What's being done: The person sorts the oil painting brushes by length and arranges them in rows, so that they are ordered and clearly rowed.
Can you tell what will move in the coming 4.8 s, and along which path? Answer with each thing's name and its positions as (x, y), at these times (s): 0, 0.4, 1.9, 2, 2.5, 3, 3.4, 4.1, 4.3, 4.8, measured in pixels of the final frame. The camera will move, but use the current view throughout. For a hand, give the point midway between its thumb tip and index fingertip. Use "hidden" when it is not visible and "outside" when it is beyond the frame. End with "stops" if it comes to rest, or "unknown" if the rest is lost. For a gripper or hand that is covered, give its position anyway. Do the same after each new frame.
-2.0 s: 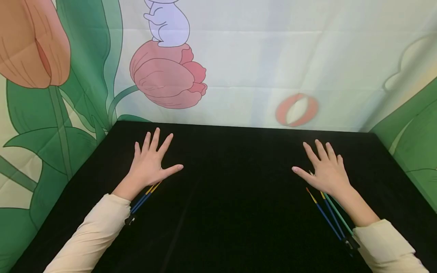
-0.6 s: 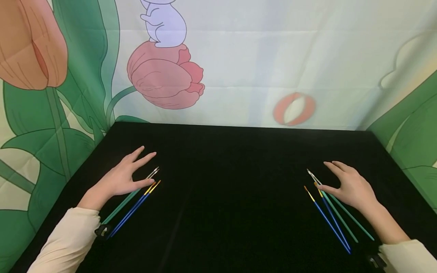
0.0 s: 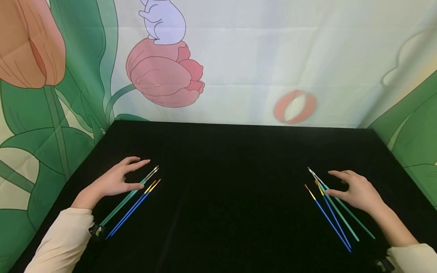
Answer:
teal paintbrush: (127, 196) (127, 196) (130, 193) (129, 193) (127, 190) (125, 190) (128, 185) (140, 176) (143, 175) (152, 170)
teal paintbrush: (341, 204) (341, 204) (343, 203) (344, 203) (346, 203) (349, 201) (341, 197) (331, 190) (328, 188) (324, 186)
left hand: (153, 170) (148, 176) (145, 180) (145, 180) (143, 179) (142, 177) (143, 171) (153, 162) (155, 160) (163, 156)
right hand: (320, 179) (321, 185) (325, 190) (325, 190) (327, 189) (328, 186) (323, 182) (317, 176) (314, 174) (310, 172)

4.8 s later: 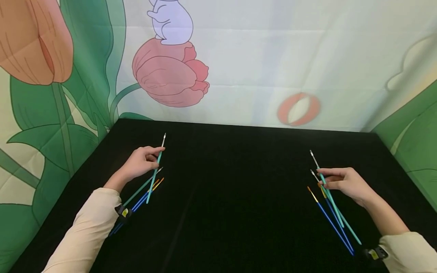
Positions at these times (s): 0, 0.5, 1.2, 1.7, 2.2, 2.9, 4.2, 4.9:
teal paintbrush: (156, 168) (166, 164) (178, 156) (186, 152) (192, 150) (196, 148) (208, 149) (210, 150)
teal paintbrush: (327, 188) (326, 188) (325, 187) (325, 187) (326, 187) (324, 186) (316, 181) (288, 169)
left hand: (166, 155) (174, 152) (185, 143) (193, 140) (198, 139) (202, 137) (211, 139) (212, 142)
right hand: (313, 174) (312, 173) (310, 173) (310, 173) (311, 172) (310, 171) (303, 167) (278, 157)

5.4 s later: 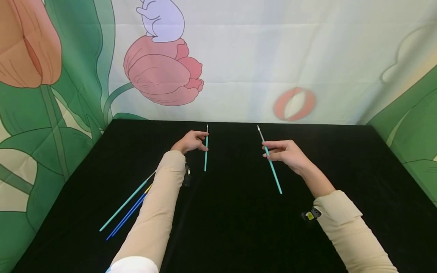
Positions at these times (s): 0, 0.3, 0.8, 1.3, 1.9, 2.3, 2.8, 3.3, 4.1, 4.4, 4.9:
teal paintbrush: (270, 160) (263, 156) (252, 155) (245, 153) (238, 148) (233, 146) (229, 146) (226, 144) (218, 143) (216, 145) (212, 149)
right hand: (262, 149) (256, 145) (247, 143) (241, 142) (235, 138) (231, 137) (227, 136) (223, 135) (216, 135) stops

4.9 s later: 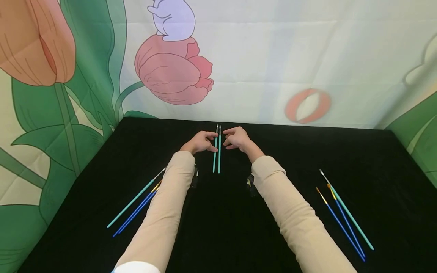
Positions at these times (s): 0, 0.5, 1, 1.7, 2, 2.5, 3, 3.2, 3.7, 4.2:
left hand: (218, 142) (214, 137) (211, 133) (207, 138) (203, 140) (196, 144) (185, 146) (180, 149) (166, 157) (156, 167)
right hand: (223, 137) (231, 137) (239, 135) (256, 141) (266, 145) (283, 148) (297, 156) (301, 160) (326, 169) (334, 178)

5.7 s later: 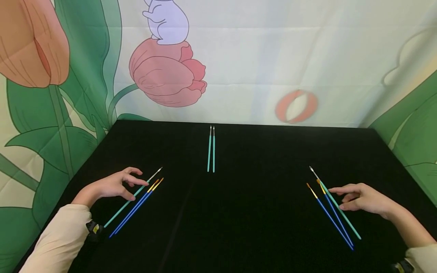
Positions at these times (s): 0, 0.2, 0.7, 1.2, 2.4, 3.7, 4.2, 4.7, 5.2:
teal paintbrush: (133, 196) (134, 197) (133, 196) (134, 195) (137, 187) (148, 175) (155, 170) (165, 165) (173, 159)
teal paintbrush: (335, 202) (335, 202) (339, 201) (339, 200) hidden (332, 186) (330, 184) stops
left hand: (147, 187) (147, 187) (147, 186) (148, 185) (149, 175) (158, 164) (164, 159) (172, 154) (180, 149)

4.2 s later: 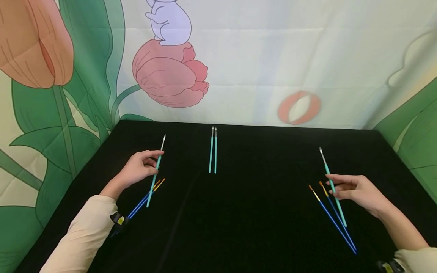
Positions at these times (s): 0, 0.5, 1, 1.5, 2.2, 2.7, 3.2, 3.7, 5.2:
teal paintbrush: (156, 171) (166, 165) (174, 160) (180, 155) (185, 148) (188, 145) (192, 144) (196, 143) (205, 149)
teal paintbrush: (333, 187) (331, 187) (331, 186) (332, 184) (331, 183) (329, 182) (326, 182) (324, 181) (308, 175)
left hand: (166, 160) (174, 155) (182, 149) (187, 146) (190, 139) (194, 137) (197, 136) (200, 136) (208, 141)
right hand: (321, 180) (320, 180) (319, 179) (320, 177) (320, 177) (318, 176) (317, 176) (315, 175) (298, 171)

